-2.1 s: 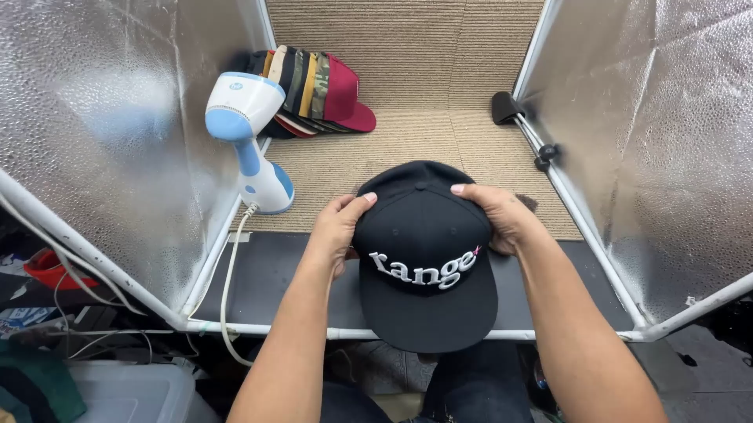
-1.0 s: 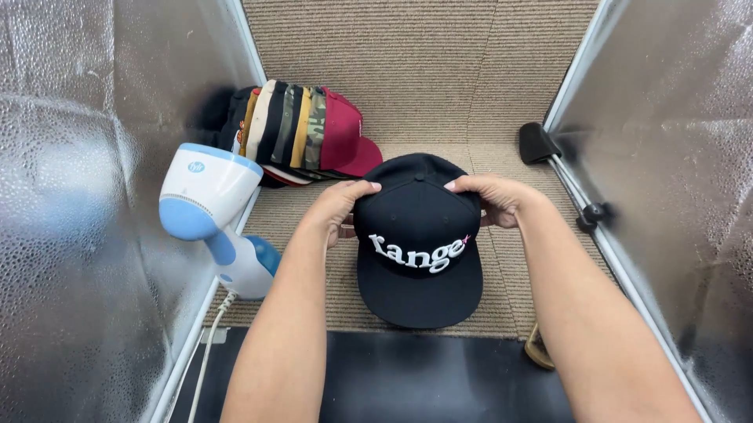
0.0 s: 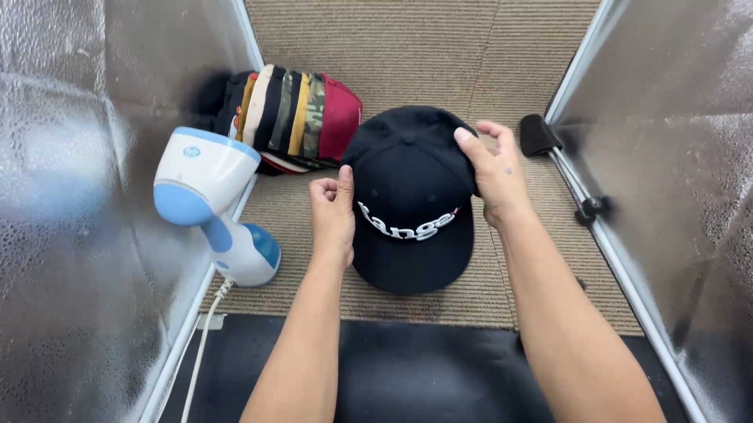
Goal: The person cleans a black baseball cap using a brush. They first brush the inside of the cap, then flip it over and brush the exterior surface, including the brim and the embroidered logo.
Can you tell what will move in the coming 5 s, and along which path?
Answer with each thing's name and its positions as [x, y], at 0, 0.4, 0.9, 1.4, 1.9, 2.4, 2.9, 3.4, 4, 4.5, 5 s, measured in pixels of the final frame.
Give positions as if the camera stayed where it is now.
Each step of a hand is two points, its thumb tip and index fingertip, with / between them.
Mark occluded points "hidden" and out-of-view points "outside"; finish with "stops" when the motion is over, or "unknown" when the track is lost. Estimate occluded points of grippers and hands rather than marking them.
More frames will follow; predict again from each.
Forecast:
black baseball cap with white logo: [411, 200] [384, 287] [450, 341] [421, 323] [441, 339] [444, 310] [435, 343] [448, 305] [451, 312] [438, 359] [435, 348]
wooden bristle brush: [551, 333] [551, 333] [551, 333] [550, 321] [602, 289] [390, 382] [429, 256] [368, 360] [361, 400] [397, 297] [425, 261]
left hand: [344, 169]/[341, 185] [322, 263]/[357, 277] [400, 408]/[384, 360] [354, 348]/[350, 320] [389, 372]/[373, 330] [405, 377]/[396, 347] [403, 378]/[384, 346] [404, 385]/[376, 335] [405, 390]/[379, 346] [411, 393]/[389, 355] [407, 390]/[388, 357]
right hand: [457, 130]/[479, 124] [485, 247]/[466, 208] [473, 249]/[505, 269] [537, 287]/[562, 286] [644, 289]/[657, 260] [414, 407]/[405, 361] [435, 276]/[435, 239] [390, 378]/[393, 351] [394, 377]/[381, 356] [420, 333]/[412, 297] [430, 281]/[427, 244]

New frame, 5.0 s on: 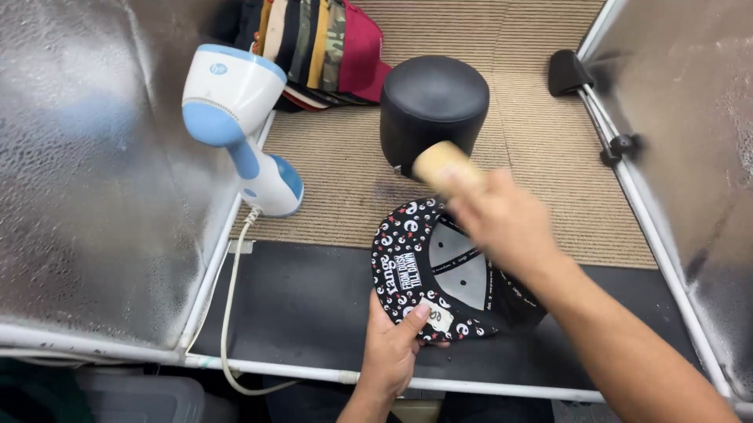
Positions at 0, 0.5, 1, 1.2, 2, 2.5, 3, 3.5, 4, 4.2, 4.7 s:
black baseball cap with white logo: [453, 270] [468, 235] [467, 252] [459, 269] [470, 254] [475, 245] [456, 267] [459, 271] [456, 283] [453, 283] [405, 232]
wooden bristle brush: [452, 176] [396, 275] [412, 237] [470, 168] [407, 248] [393, 254] [459, 174] [402, 228] [441, 203] [432, 235] [492, 216]
left hand: [426, 305]/[407, 280] [430, 303]/[387, 263] [429, 305]/[407, 277] [430, 307]/[405, 276] [433, 306]/[410, 279] [436, 305]/[414, 280] [434, 309]/[411, 284] [431, 309]/[410, 285] [423, 325]/[406, 286] [399, 271]/[403, 268] [409, 274]/[415, 262]
right hand: [451, 207]/[449, 171] [415, 298]/[400, 278] [427, 275]/[414, 253] [467, 199]/[466, 163] [422, 268]/[405, 254] [417, 281]/[399, 264] [457, 208]/[458, 171] [421, 256]/[419, 249] [455, 235]/[445, 206] [454, 262]/[431, 232] [506, 241]/[507, 198]

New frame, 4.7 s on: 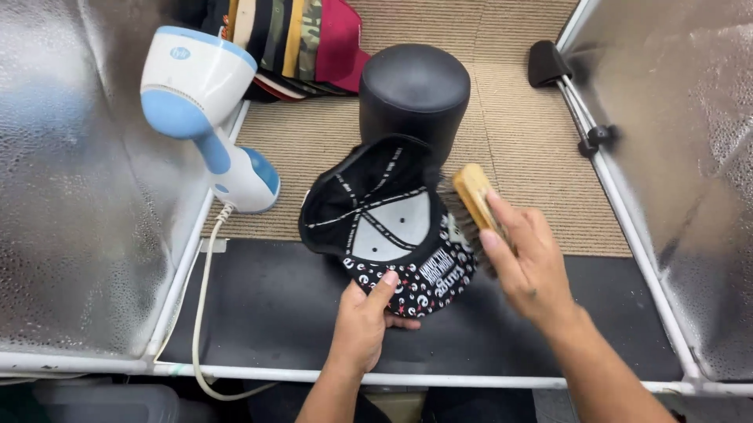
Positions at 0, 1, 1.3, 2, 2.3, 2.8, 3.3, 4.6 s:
black baseball cap with white logo: [388, 229] [401, 235] [402, 234] [395, 231] [400, 234] [403, 235] [414, 241] [423, 244]
wooden bristle brush: [476, 211] [432, 309] [440, 288] [467, 260] [483, 237] [440, 304] [514, 239] [422, 275]
left hand: [392, 272]/[399, 260] [387, 281]/[379, 250] [385, 276]/[379, 248] [381, 276]/[374, 245] [389, 281]/[382, 250] [386, 279]/[381, 249] [398, 291]/[392, 259] [401, 307]/[401, 279]
right hand: [490, 237]/[491, 193] [462, 313]/[459, 286] [457, 327]/[462, 300] [480, 292]/[488, 270] [488, 270]/[502, 253] [448, 337]/[443, 309] [533, 259]/[529, 220] [429, 289]/[435, 284]

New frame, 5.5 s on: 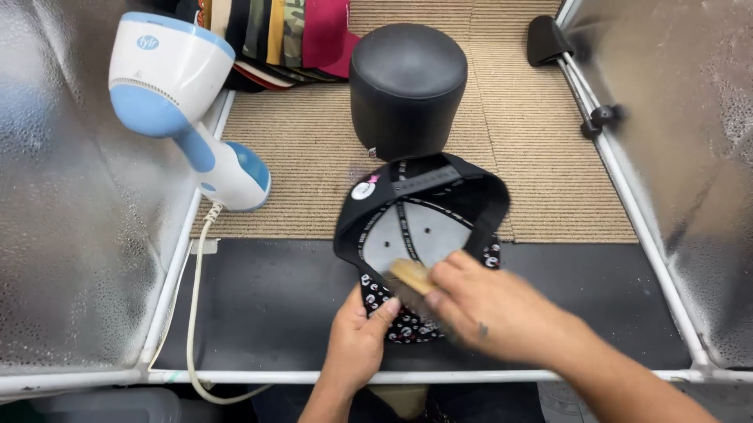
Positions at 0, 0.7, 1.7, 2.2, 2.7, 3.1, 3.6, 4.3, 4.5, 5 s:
black baseball cap with white logo: [420, 239] [438, 257] [426, 250] [440, 234] [441, 262] [428, 262] [396, 247] [390, 245] [395, 243] [383, 242]
wooden bristle brush: [415, 286] [452, 250] [438, 264] [413, 281] [475, 221] [415, 228] [452, 233] [436, 223] [462, 225] [463, 237]
left hand: [394, 301]/[393, 273] [404, 305]/[406, 295] [395, 299]/[394, 303] [401, 299]/[401, 298] [385, 295]/[384, 302] [383, 290]/[382, 291] [342, 284]/[308, 252] [344, 302]/[346, 295] [340, 292]/[334, 302] [328, 289]/[329, 295]
right hand: [426, 295]/[435, 294] [452, 268]/[465, 254] [449, 275]/[456, 263] [425, 274]/[413, 269] [478, 241]/[494, 230] [427, 255]/[426, 239] [462, 228]/[459, 206] [437, 273]/[431, 240] [461, 261]/[461, 225] [465, 270]/[468, 238]

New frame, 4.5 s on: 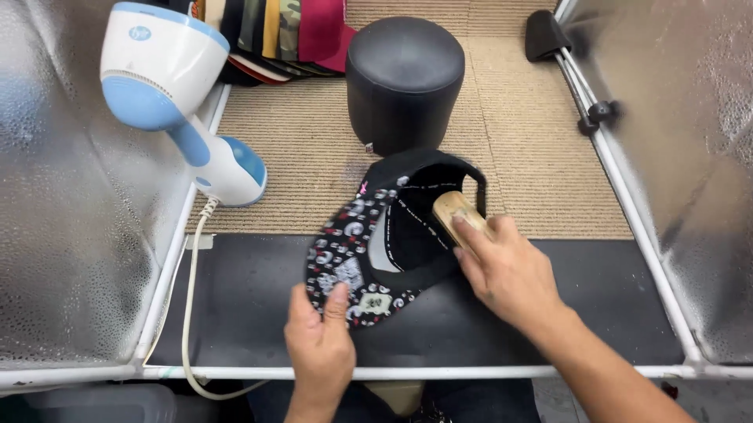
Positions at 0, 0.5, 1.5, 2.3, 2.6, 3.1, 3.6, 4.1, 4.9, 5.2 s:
black baseball cap with white logo: [394, 239] [382, 237] [392, 240] [394, 249] [394, 247] [393, 216] [423, 201] [428, 204] [439, 201] [436, 202]
wooden bristle brush: [461, 221] [462, 233] [405, 253] [443, 238] [428, 228] [438, 259] [414, 223] [396, 274] [403, 245] [402, 276]
left hand: [338, 288]/[332, 298] [327, 284]/[327, 290] [340, 302]/[334, 292] [335, 303]/[325, 295] [342, 304]/[332, 290] [316, 179]/[300, 158] [384, 154]/[378, 155] [403, 151]/[398, 150] [413, 158]/[408, 154] [405, 153]/[398, 153]
right hand: [459, 257]/[459, 221] [463, 267]/[467, 234] [410, 292]/[402, 258] [448, 279]/[445, 240] [431, 270]/[431, 235] [446, 281]/[444, 245] [429, 254]/[415, 221] [415, 300]/[400, 286] [422, 277]/[417, 259] [420, 307]/[404, 283]

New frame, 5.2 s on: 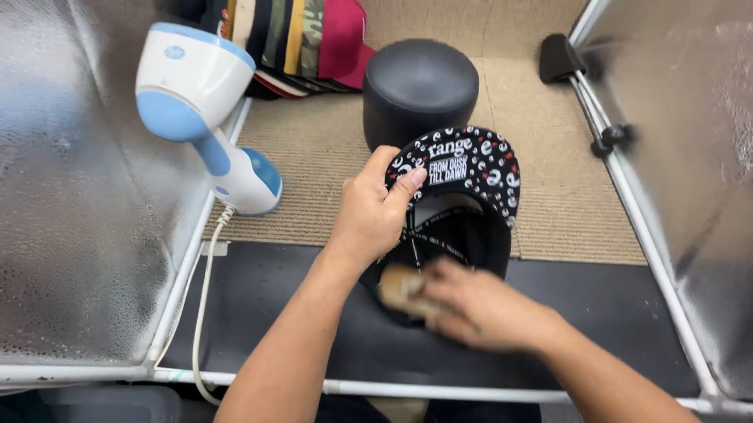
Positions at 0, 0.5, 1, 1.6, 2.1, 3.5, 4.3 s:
black baseball cap with white logo: [447, 221] [438, 220] [441, 227] [449, 227] [460, 233] [462, 234] [453, 227]
wooden bristle brush: [411, 293] [432, 225] [508, 277] [448, 244] [462, 268] [429, 319] [449, 235]
left hand: [418, 172]/[411, 171] [409, 201]/[404, 216] [441, 175]/[435, 184] [446, 181]/[454, 165] [456, 193]/[460, 173] [463, 195]/[464, 167] [445, 184]/[450, 176]
right hand: [428, 324]/[413, 299] [439, 251]/[432, 229] [532, 295]/[506, 266] [449, 280]/[448, 263] [481, 301]/[467, 272] [452, 350]/[429, 327] [449, 267]/[444, 241]

